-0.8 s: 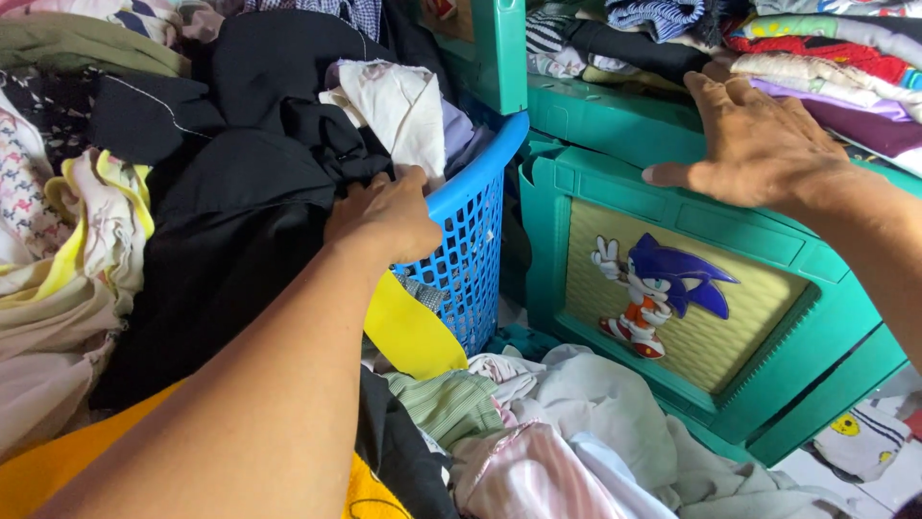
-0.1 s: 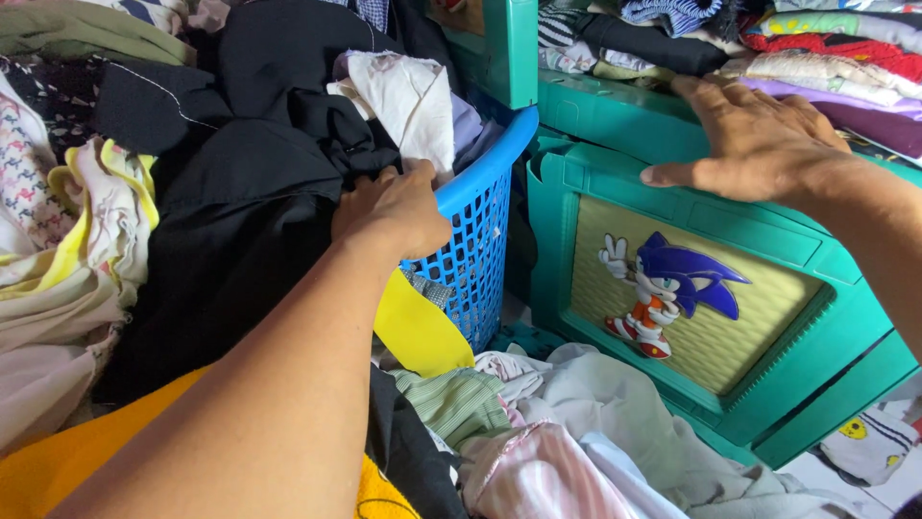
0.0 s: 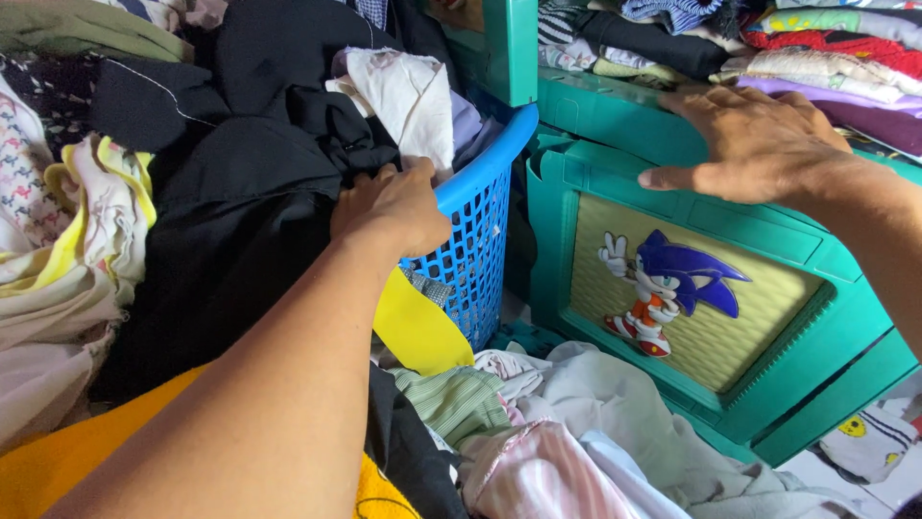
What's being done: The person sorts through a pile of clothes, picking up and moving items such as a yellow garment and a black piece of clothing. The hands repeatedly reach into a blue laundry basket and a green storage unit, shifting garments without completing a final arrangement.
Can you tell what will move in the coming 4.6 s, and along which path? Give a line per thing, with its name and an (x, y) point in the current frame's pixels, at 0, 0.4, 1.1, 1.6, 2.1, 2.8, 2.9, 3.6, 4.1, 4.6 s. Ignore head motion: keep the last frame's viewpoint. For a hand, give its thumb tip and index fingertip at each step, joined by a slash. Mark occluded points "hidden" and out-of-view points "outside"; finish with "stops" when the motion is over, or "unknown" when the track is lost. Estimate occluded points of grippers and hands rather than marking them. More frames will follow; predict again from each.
left hand: (437, 220)/(431, 186) (433, 221)/(432, 183) (438, 222)/(430, 183) (431, 221)/(427, 189) (542, 275)/(515, 181) (775, 181)/(781, 119) (779, 180)/(780, 111) (726, 198)/(741, 133) (464, 246)/(458, 212) (435, 185)/(414, 198)
right hand: (643, 179)/(662, 87) (613, 145)/(666, 39) (613, 157)/(648, 71) (711, 161)/(726, 95) (758, 218)/(804, 109) (764, 199)/(808, 119) (765, 206)/(805, 115) (761, 215)/(800, 113) (731, 204)/(781, 151) (476, 262)/(454, 170)

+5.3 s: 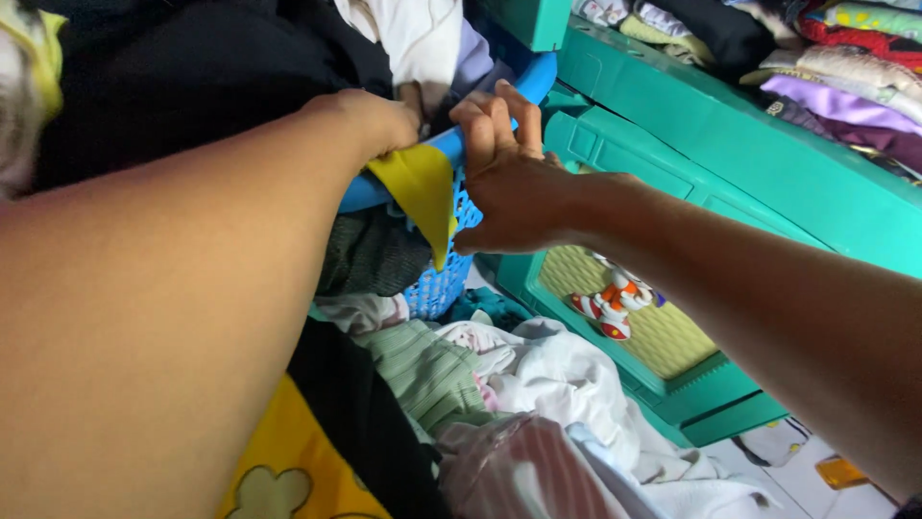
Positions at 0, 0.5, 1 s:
white garment: (415, 36) (370, 62) (408, 124)
large black garment: (216, 79) (148, 106) (148, 106)
left hand: (421, 119)/(406, 101) (373, 36)/(356, 16) (464, 44)/(463, 43)
right hand: (446, 250)/(456, 121) (451, 243)/(447, 115) (459, 227)/(450, 118)

